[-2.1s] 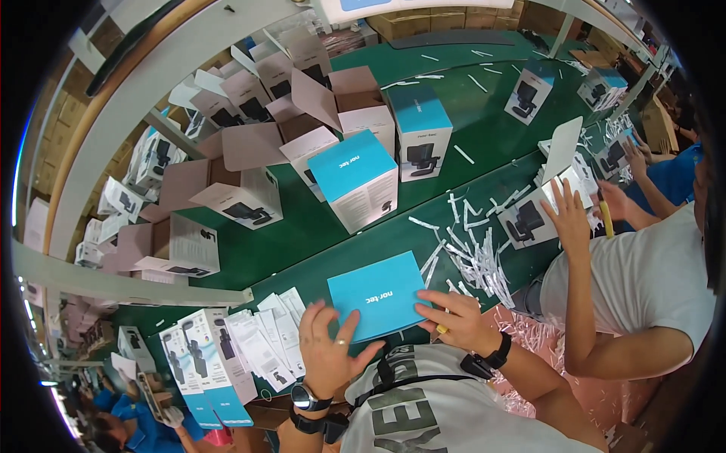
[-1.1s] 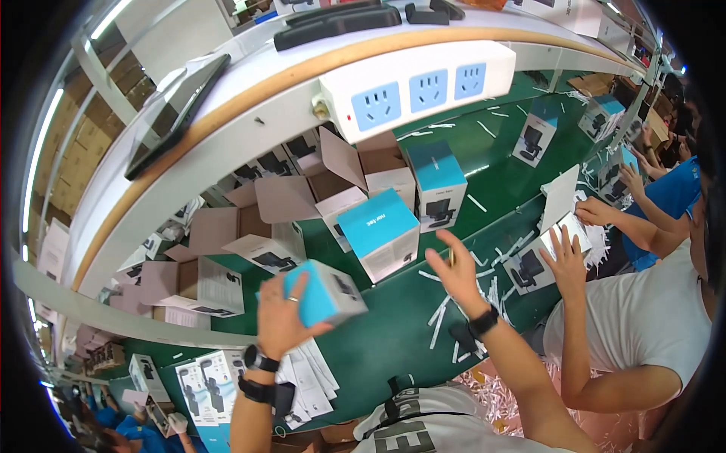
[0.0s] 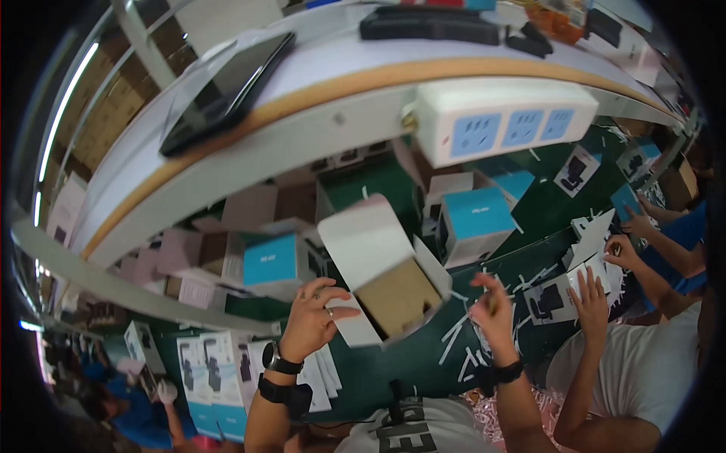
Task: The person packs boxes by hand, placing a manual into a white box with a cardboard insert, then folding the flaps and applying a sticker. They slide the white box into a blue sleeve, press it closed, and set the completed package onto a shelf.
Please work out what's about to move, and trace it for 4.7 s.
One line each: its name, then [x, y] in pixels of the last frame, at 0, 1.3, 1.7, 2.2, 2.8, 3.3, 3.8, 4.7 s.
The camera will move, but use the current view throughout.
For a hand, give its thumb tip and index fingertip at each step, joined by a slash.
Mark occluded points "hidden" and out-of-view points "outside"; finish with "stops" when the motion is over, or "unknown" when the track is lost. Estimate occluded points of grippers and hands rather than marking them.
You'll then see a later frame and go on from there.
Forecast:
white product box with blue lid: [395, 294] [387, 346] stops
white paper manual: hidden [264, 391] [334, 359] hidden hidden hidden hidden hidden
small yellow hand tool: [491, 304] [472, 371] [452, 379] [451, 359] [449, 326] [436, 327] [407, 330] [356, 334]
left hand: [333, 319]/[355, 310] [254, 394]/[237, 371] [348, 366]/[318, 342] [354, 370]/[329, 341] [413, 373]/[410, 339] [411, 373]/[411, 340] [411, 371]/[402, 342] [394, 377]/[396, 356]
right hand: [469, 306]/[477, 280] [459, 379]/[457, 366] [446, 383]/[438, 379] [443, 378]/[438, 372] [434, 331]/[437, 317] [427, 327]/[431, 318] [479, 363]/[477, 351] [356, 341]/[353, 332]

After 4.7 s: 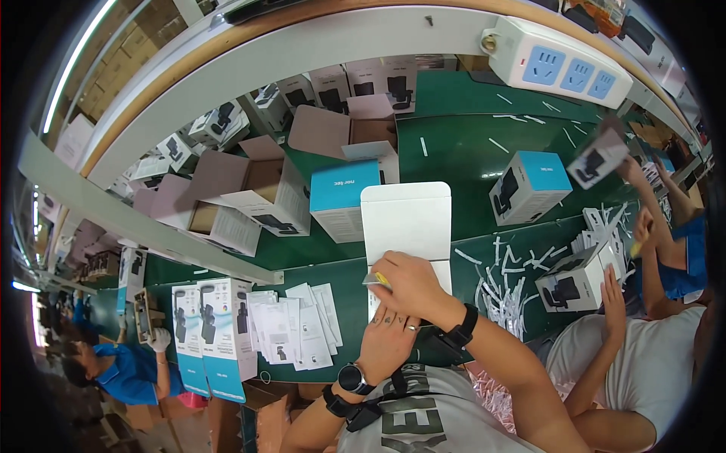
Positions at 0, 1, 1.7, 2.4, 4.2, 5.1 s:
white product box with blue lid: [408, 289] [394, 312] [394, 317] [415, 307] [504, 179] [504, 179]
white product box with blue lid: [272, 195] [272, 195] [272, 195] [272, 195] [329, 164] [386, 315]
small yellow hand tool: [380, 279] [417, 304] [442, 326] [461, 342] hidden hidden
left hand: [414, 331]/[419, 307] [398, 333]/[395, 315] [402, 340]/[387, 310] [387, 345]/[374, 312] [364, 170]/[362, 148] [277, 346]/[253, 340]
right hand: [379, 286]/[378, 276] [408, 317]/[402, 301] [425, 324]/[427, 306] [441, 339]/[448, 319] [478, 349]/[477, 345] [428, 316]/[438, 294]

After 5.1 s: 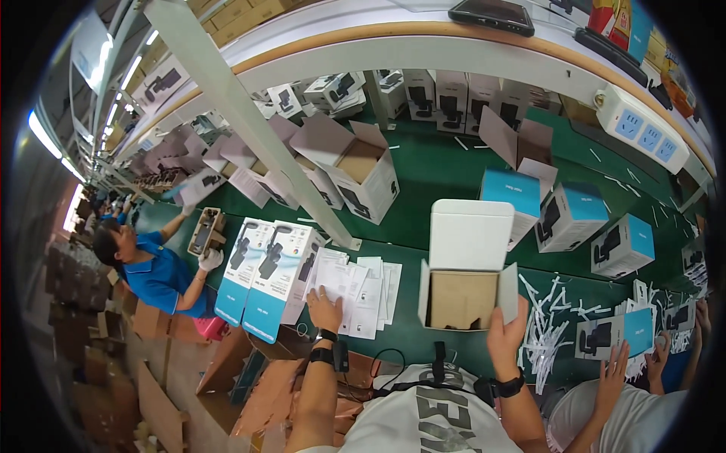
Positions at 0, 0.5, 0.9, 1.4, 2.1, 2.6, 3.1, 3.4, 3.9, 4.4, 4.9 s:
small yellow hand tool: hidden hidden hidden hidden [523, 306] [518, 307] [516, 374] [489, 305] [448, 274] [530, 325] [541, 285]
left hand: [340, 299]/[321, 284] [337, 281]/[329, 283] [354, 287]/[351, 276] [441, 308]/[426, 272] [467, 338]/[489, 304] [461, 336]/[485, 304] [464, 335]/[488, 303] [465, 335]/[481, 309] [460, 336]/[470, 315] [454, 337]/[478, 311] [453, 339]/[477, 312]
right hand: [495, 312]/[510, 295] [505, 363]/[511, 346] [485, 377]/[486, 369] [505, 359]/[510, 349] [516, 304]/[521, 296] [510, 303]/[516, 297] [507, 384]/[513, 370] [484, 306]/[490, 300] [442, 279]/[446, 272] [527, 323]/[531, 311] [527, 283]/[542, 260]

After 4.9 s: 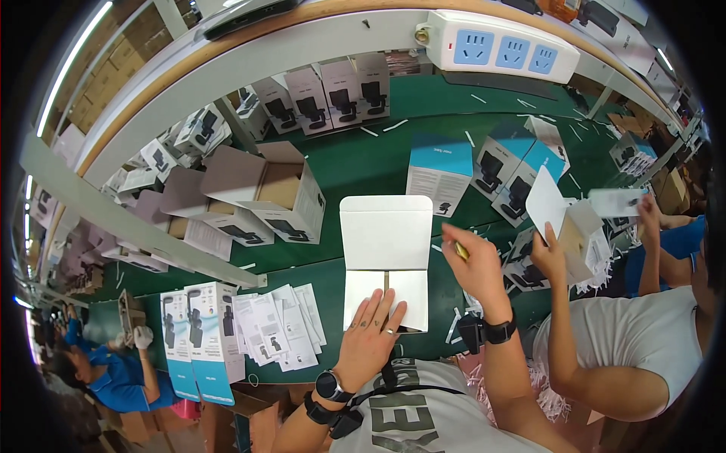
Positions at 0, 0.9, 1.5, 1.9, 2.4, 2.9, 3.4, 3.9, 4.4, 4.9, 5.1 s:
white product box with blue lid: [386, 297] [376, 307] [375, 310] [394, 297] [392, 293] [403, 284] [407, 166] stops
white product box with blue lid: [287, 200] [287, 200] [287, 200] [287, 200] [287, 200] [287, 200] [287, 200] [311, 189] [380, 305] [385, 299] [380, 298]
white paper manual: hidden hidden hidden hidden hidden hidden hidden hidden hidden [251, 322] [234, 320]
small yellow hand tool: [459, 249] [359, 308] [482, 311] [444, 332] [432, 337] [438, 329] hidden hidden hidden hidden [461, 327]
left hand: [395, 337]/[405, 304] [380, 344]/[377, 314] [361, 344]/[342, 300] [374, 341]/[362, 313] [415, 332]/[412, 291] [399, 324]/[386, 269] [407, 190]/[397, 160] [304, 219]/[310, 198] [308, 323]/[295, 298] [267, 329]/[254, 330] [246, 325]/[242, 323]
right hand: [443, 254]/[450, 224] [353, 321]/[342, 313] [461, 322]/[463, 284] [429, 328]/[430, 310] [421, 332]/[417, 317] [423, 322]/[419, 312] [465, 315]/[462, 312] [454, 322]/[451, 322] [417, 301]/[427, 279] [427, 311]/[435, 290] [448, 333]/[451, 318]

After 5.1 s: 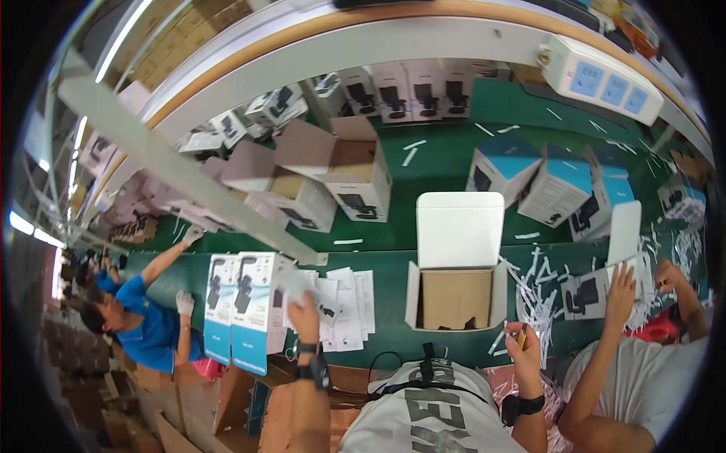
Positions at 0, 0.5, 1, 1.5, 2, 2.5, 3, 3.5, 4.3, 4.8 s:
small yellow hand tool: [520, 337] [513, 343] [506, 304] [513, 287] [527, 337] [484, 309] [434, 275] [502, 292] [535, 280] [441, 293]
left hand: [310, 295]/[306, 292] [429, 315]/[408, 272] [465, 335]/[474, 291] unknown
right hand: [507, 342]/[512, 327] [498, 344]/[499, 335] [494, 303]/[501, 287] [504, 286]/[509, 279] [516, 341]/[519, 331] [446, 276]/[451, 270] [429, 286]/[433, 273] [478, 297]/[485, 280] [525, 278]/[519, 259] [439, 298]/[437, 292]

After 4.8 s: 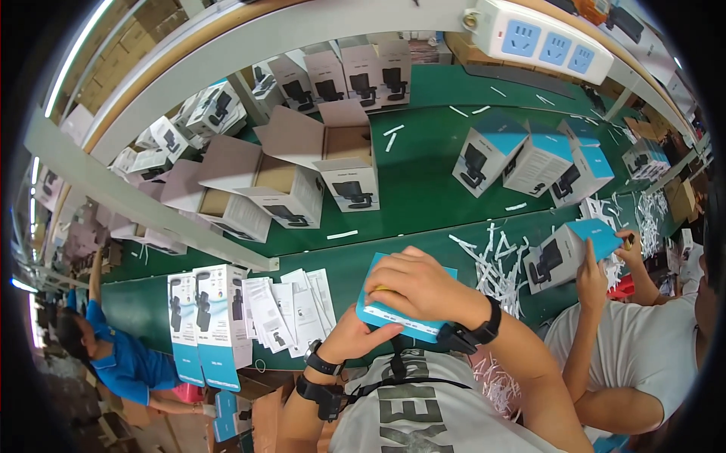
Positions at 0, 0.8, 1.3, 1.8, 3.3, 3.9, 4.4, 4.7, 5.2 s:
white product box with blue lid: [406, 297] [392, 294] [391, 296] [391, 288] [427, 176] [420, 182] stops
white product box with blue lid: [287, 193] [287, 193] [287, 193] [287, 193] [287, 193] [287, 193] [306, 254] [311, 294] [346, 290]
small yellow hand tool: [381, 290] [367, 295] [491, 296] [441, 329] hidden hidden [417, 305] hidden hidden
left hand: [397, 329]/[398, 308] [382, 327]/[385, 307] [372, 333]/[359, 283] [370, 326]/[363, 294] [437, 190]/[425, 153] [362, 195]/[356, 175] [279, 306]/[295, 288] [293, 336]/[289, 309] [340, 311]/[338, 283]
right hand: [380, 296]/[376, 290] [359, 307]/[355, 298] [469, 311]/[476, 277] [423, 322]/[425, 306] [459, 324]/[457, 321] [458, 333]/[454, 333] [398, 315]/[402, 290] [368, 290]/[375, 261] [400, 289]/[406, 274]

